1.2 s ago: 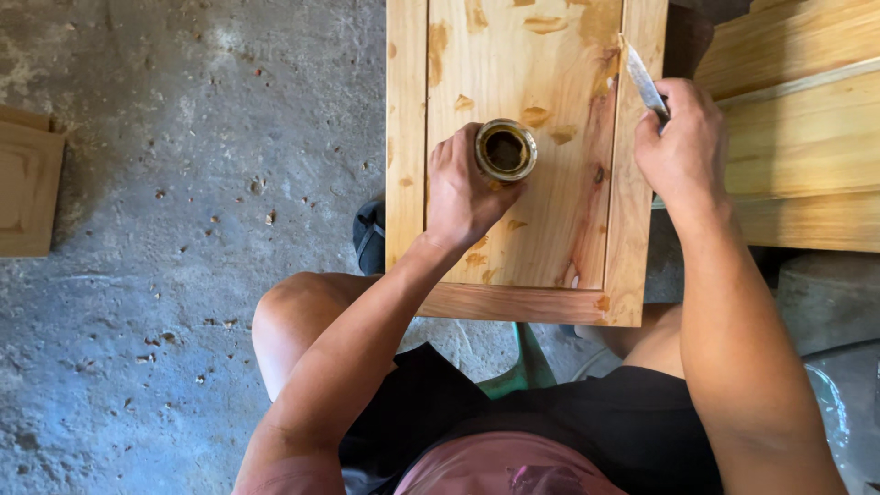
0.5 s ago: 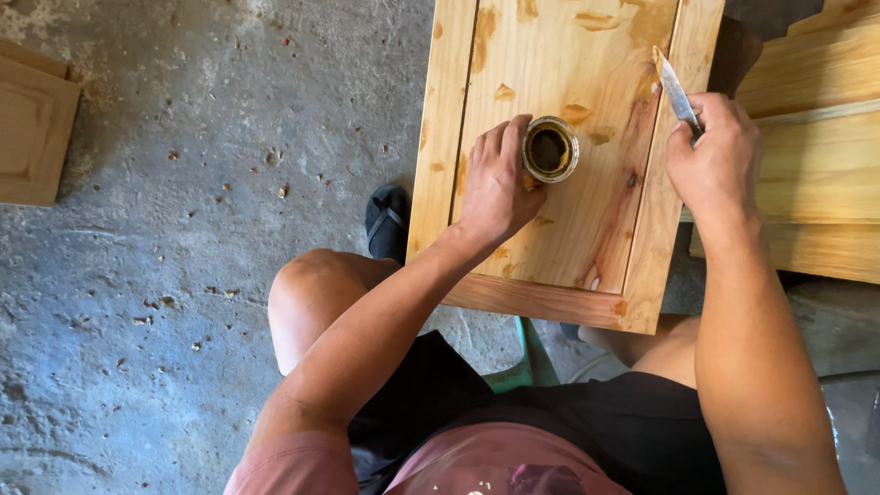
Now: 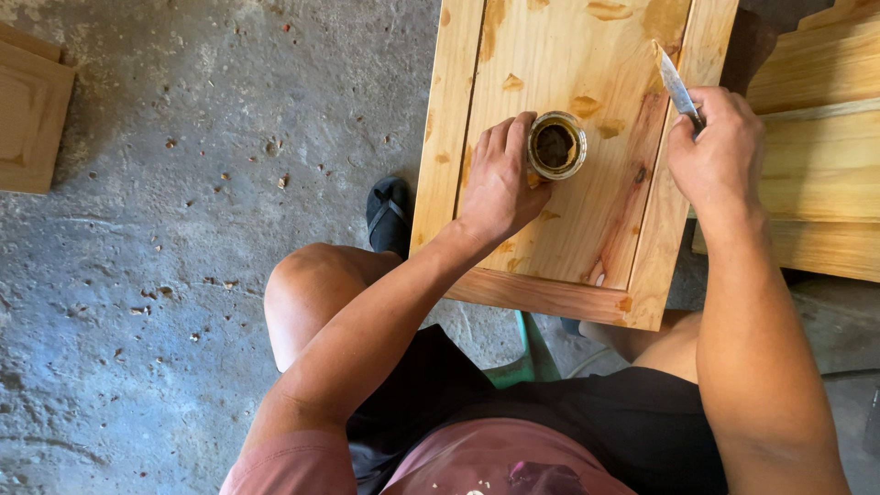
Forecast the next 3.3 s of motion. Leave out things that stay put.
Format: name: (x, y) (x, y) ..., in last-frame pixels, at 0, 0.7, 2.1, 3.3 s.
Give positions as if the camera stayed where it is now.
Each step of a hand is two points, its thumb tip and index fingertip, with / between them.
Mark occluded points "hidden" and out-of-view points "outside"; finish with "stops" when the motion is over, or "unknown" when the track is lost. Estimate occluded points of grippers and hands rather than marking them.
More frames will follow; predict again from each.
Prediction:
small glass jar of brown wood filler: (555, 146) (557, 146) (566, 135) (567, 130)
metal knife with dark handle: (678, 88) (673, 91) (643, 89) (617, 68)
right hand: (686, 120)/(688, 104) (683, 122)/(686, 106) (657, 110)/(656, 81) (642, 95)/(638, 69)

